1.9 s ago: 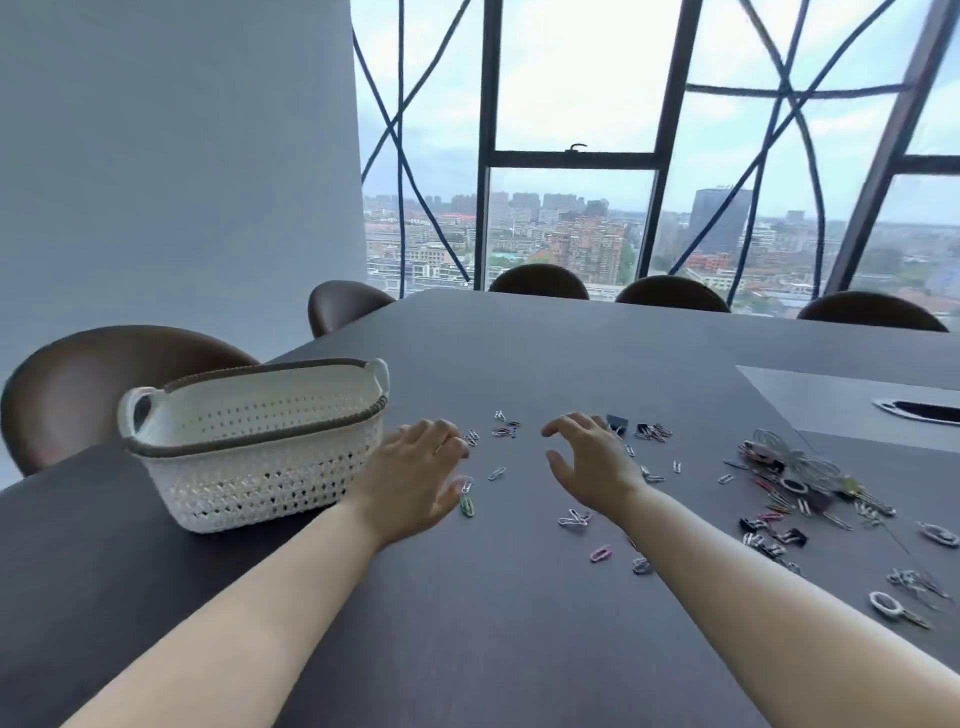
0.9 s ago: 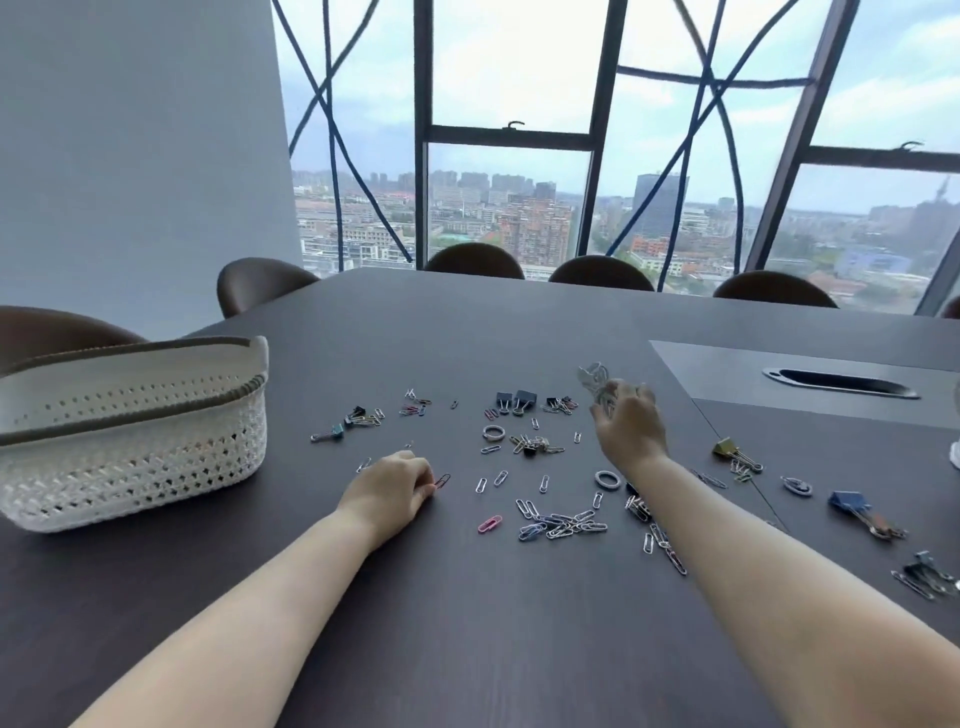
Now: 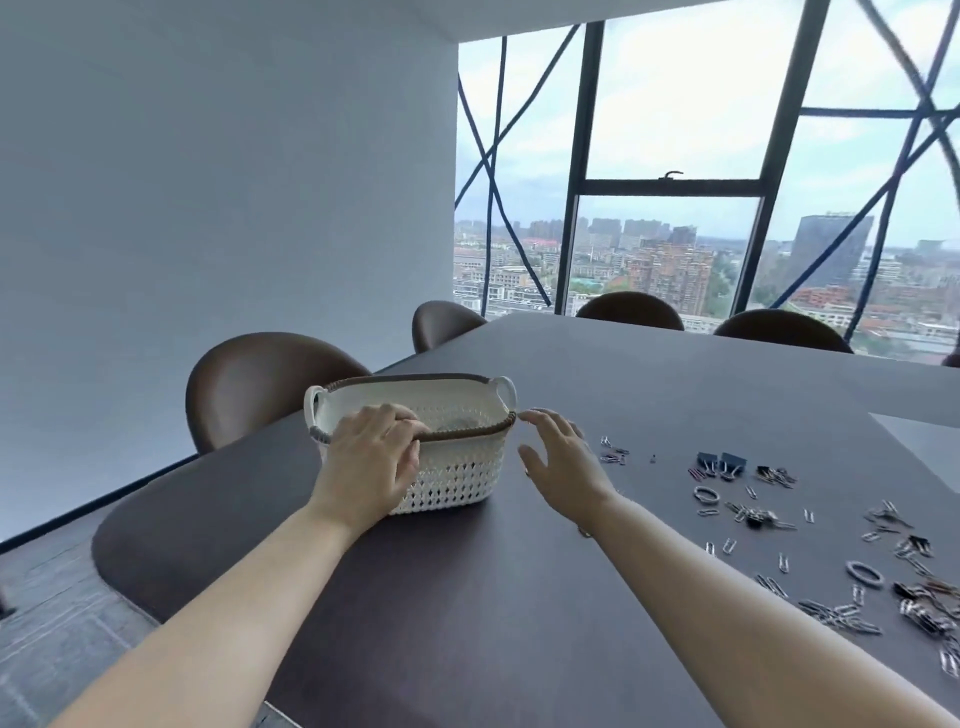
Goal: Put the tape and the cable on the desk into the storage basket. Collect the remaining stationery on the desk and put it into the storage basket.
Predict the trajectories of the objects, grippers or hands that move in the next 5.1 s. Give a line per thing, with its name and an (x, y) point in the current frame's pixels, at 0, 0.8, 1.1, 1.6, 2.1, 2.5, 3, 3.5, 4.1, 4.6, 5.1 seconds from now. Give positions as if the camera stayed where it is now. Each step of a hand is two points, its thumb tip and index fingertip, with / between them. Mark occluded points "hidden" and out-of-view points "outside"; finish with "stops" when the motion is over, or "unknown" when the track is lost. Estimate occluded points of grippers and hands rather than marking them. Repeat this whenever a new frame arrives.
bunch of assorted paper clips and binder clips: (802, 578) (745, 493) (704, 475) (718, 529) (809, 612) (809, 612) (800, 618) (908, 642) outside outside outside
pink tape ring: (705, 494) (705, 494) (695, 475) (738, 529) (795, 601) (795, 601) (802, 639) hidden hidden hidden hidden
white tape ring: (864, 572) (864, 572) (864, 572) (864, 572) (864, 572) (864, 572) (903, 611) (944, 652) outside (957, 678) (957, 678)
left hand: (416, 445)/(421, 439) (617, 498)/(586, 440) (635, 475)/(621, 430) (669, 509)/(676, 490) (678, 470)/(664, 445) (694, 489)/(695, 479) (739, 573)/(715, 521) (945, 695)/(852, 574) outside outside/(917, 561) (929, 589)/(873, 534)
right hand: (521, 444)/(518, 410) (681, 494)/(725, 449) (676, 469)/(680, 446) (719, 520)/(692, 510) (769, 467)/(763, 453) (758, 498)/(738, 484) (859, 594)/(824, 555) outside outside outside outside

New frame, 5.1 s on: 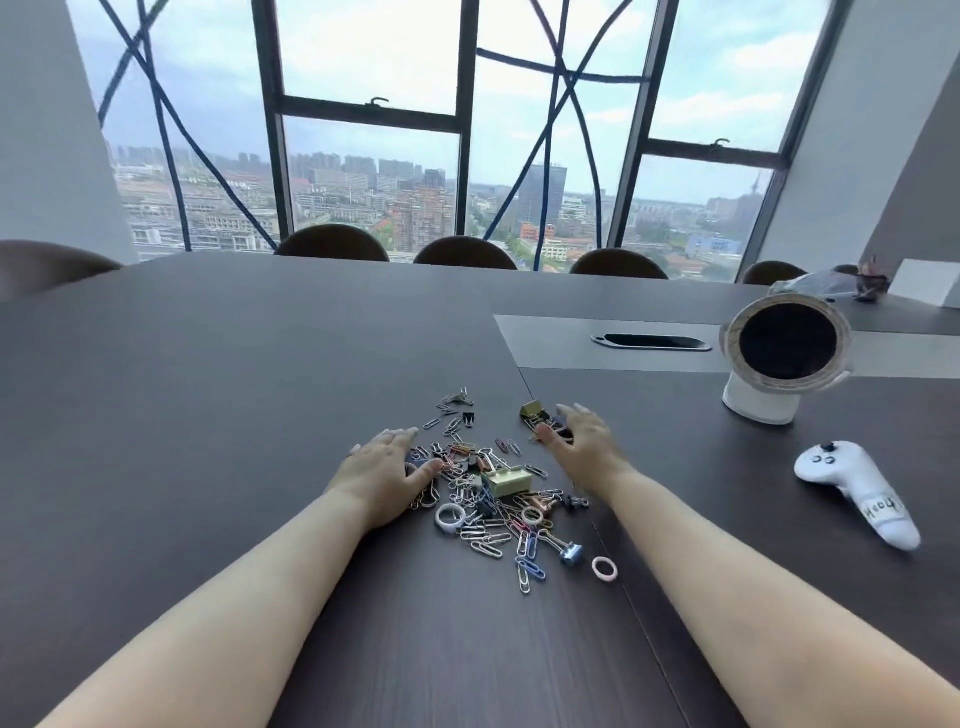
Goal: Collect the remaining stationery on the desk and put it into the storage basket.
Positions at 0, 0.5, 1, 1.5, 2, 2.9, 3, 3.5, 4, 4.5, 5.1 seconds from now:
white perforated storage basket: outside outside outside outside outside outside outside outside outside outside (30, 467)
bunch of assorted paper clips and binder clips: (487, 495) (473, 485) (468, 478) (473, 505) (461, 476) (330, 511) stops
large gold binder clip: (509, 482) (509, 482) (509, 482) (532, 505) (505, 482) (385, 380) (304, 355) outside outside outside hidden
small gold binder clip: (533, 411) (466, 417) (467, 432) (488, 461) (486, 450) (475, 455) (474, 455) stops
pink tape ring: hidden (392, 474) (392, 474) (392, 529) hidden hidden hidden hidden hidden hidden hidden
white tape ring: (450, 516) (450, 516) (450, 516) (450, 516) (451, 485) (419, 509) stops
left hand: (437, 456)/(415, 420) (427, 403)/(421, 389) (419, 418)/(426, 400) (398, 577)/(418, 461) (462, 502)/(462, 461) (266, 393)/(248, 402) (173, 367)/(154, 379) outside outside outside outside
right hand: (536, 425)/(556, 403) (501, 398)/(497, 397) (443, 414)/(425, 419) (550, 585)/(535, 458) (473, 497)/(479, 459) (361, 389)/(365, 391) (276, 363)/(276, 365) outside outside outside (88, 381)/(118, 401)

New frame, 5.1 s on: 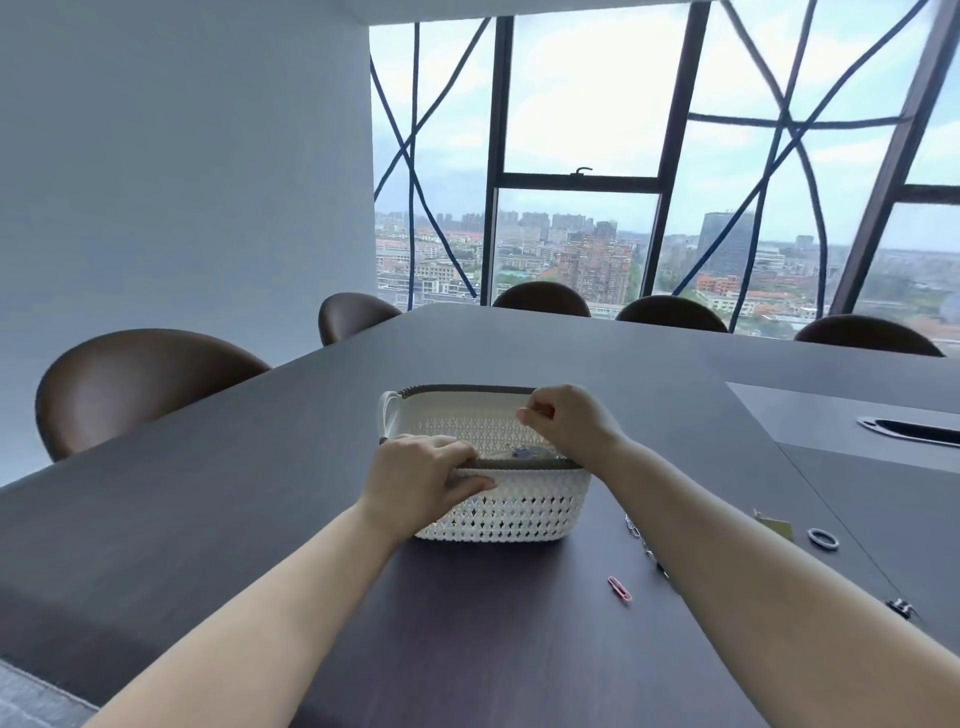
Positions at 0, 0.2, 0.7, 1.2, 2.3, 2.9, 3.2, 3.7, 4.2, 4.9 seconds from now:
white perforated storage basket: (487, 464) (488, 464) (503, 455) stops
bunch of assorted paper clips and binder clips: (715, 545) (715, 545) (715, 545) (754, 553) (734, 546) (725, 548) stops
left hand: (500, 477)/(468, 468) (500, 478)/(470, 469) (582, 531)/(592, 485) (715, 596)/(682, 501) (690, 506)/(661, 526) (588, 406)/(568, 404) (575, 407)/(564, 404) (510, 454)/(458, 463) (475, 459)/(467, 453) (606, 578)/(626, 517)
right hand: (514, 412)/(531, 429) (508, 408)/(520, 415) (664, 451)/(672, 393) (756, 600)/(797, 525) (747, 528)/(756, 526) (741, 534)/(754, 540) (739, 534)/(749, 539) (705, 474)/(714, 483) (524, 404)/(533, 406) (690, 495)/(695, 461)

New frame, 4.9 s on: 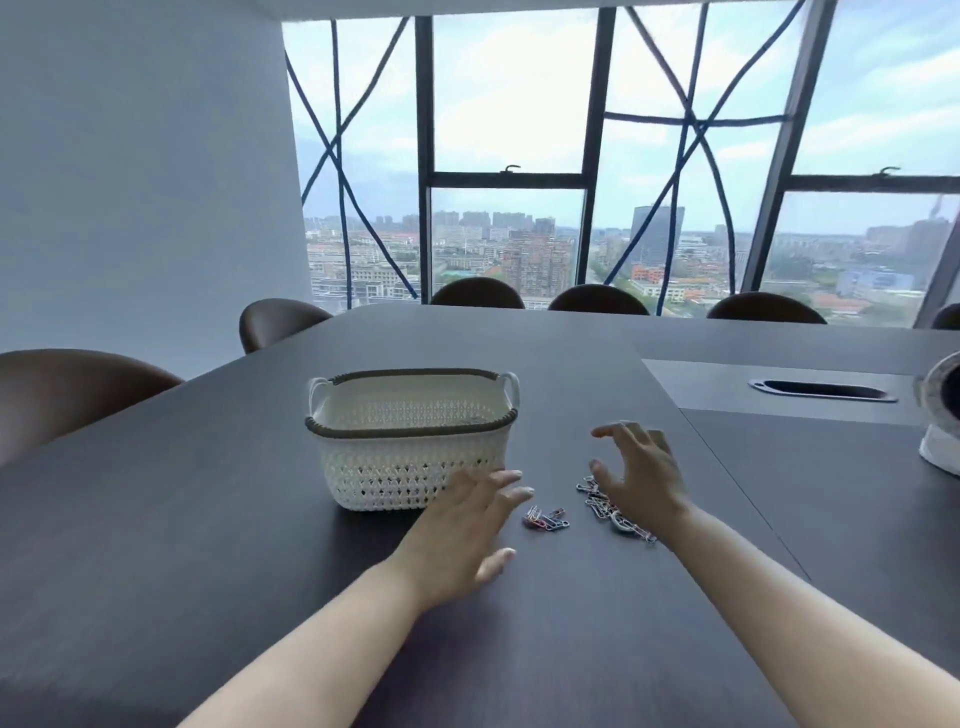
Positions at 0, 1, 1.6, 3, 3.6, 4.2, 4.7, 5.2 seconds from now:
bunch of assorted paper clips and binder clips: (603, 510) (622, 493) (621, 503) (621, 503) (621, 503) (609, 497) stops
left hand: (511, 545)/(528, 485) (608, 488)/(591, 482) (592, 450)/(567, 460) (390, 413)/(363, 450) (588, 525)/(583, 466) (589, 491)/(598, 464) (600, 500)/(575, 497) (584, 478)/(554, 494)
right hand: (589, 460)/(594, 429) (627, 496)/(634, 489) (633, 459)/(655, 478) (445, 382)/(448, 398) (660, 500)/(670, 466) (612, 501)/(606, 470) (618, 495)/(639, 496) (635, 467)/(647, 483)

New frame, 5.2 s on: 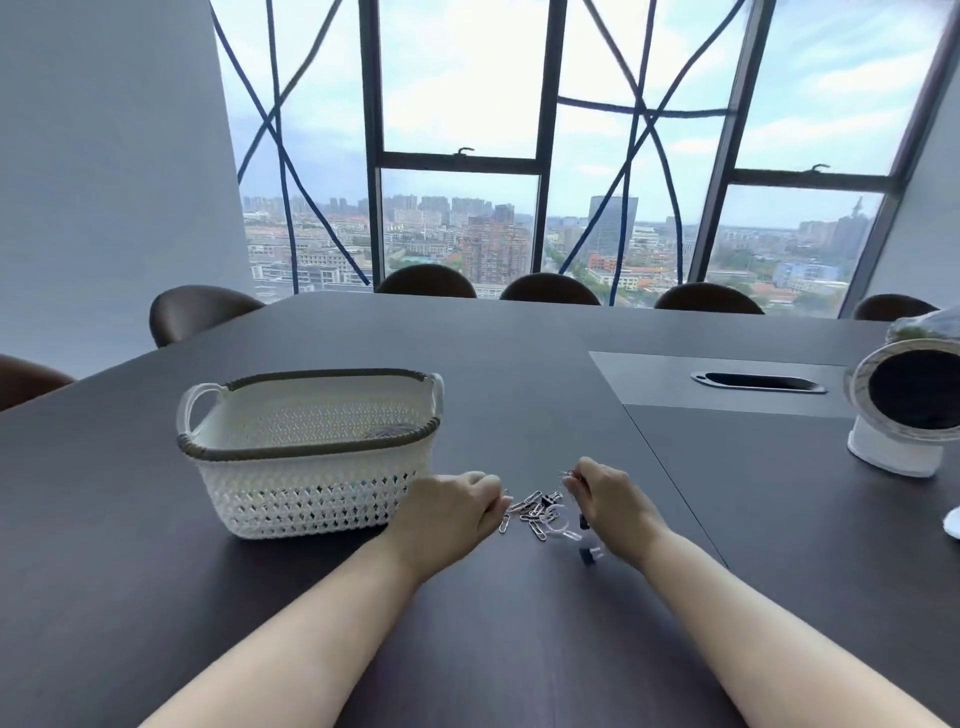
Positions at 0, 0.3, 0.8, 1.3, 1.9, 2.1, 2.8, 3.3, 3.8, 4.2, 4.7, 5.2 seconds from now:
bunch of assorted paper clips and binder clips: (538, 515) (538, 515) (538, 515) (538, 515) (537, 527) (525, 518) (517, 524) (528, 526) stops
white tape ring: (555, 519) (550, 553) (550, 553) (550, 553) (550, 553) (544, 529) hidden hidden hidden hidden hidden hidden
left hand: (507, 494)/(476, 512) (388, 387)/(359, 402) (279, 385)/(281, 385) (293, 408)/(288, 394) (487, 575)/(479, 509) (496, 527)/(494, 491) (500, 509)/(464, 525) (346, 369)/(329, 382) (259, 411)/(264, 410) (275, 446)/(281, 419) outside/(270, 720) outside
right hand: (566, 475)/(580, 492) (510, 403)/(517, 420) (337, 380)/(338, 380) (408, 385)/(399, 354) (529, 579)/(559, 496) (512, 536)/(520, 482) (527, 501)/(551, 529) (424, 305)/(438, 357) (344, 384)/(351, 391) (365, 429)/(365, 378) (529, 699)/(524, 631) (593, 723)/(603, 639)

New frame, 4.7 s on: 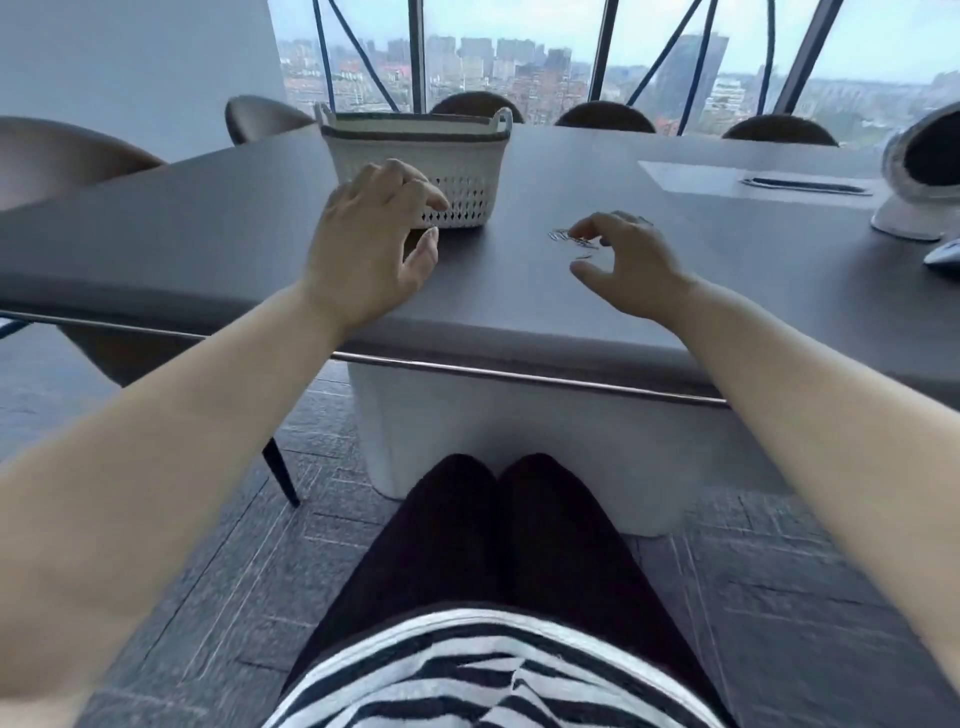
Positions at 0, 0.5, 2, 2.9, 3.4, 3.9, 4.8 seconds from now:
left hand: (429, 229)/(432, 205) (456, 482)/(465, 479) (492, 426)/(497, 419) (424, 88)/(422, 90) (574, 243)/(568, 209) (583, 228)/(575, 228) (590, 167)/(555, 178)
right hand: (572, 261)/(571, 235) (610, 292)/(623, 263) (599, 296)/(614, 259) (558, 236)/(564, 227) (596, 254)/(621, 226) (589, 232)/(594, 235) (583, 238)/(579, 231)

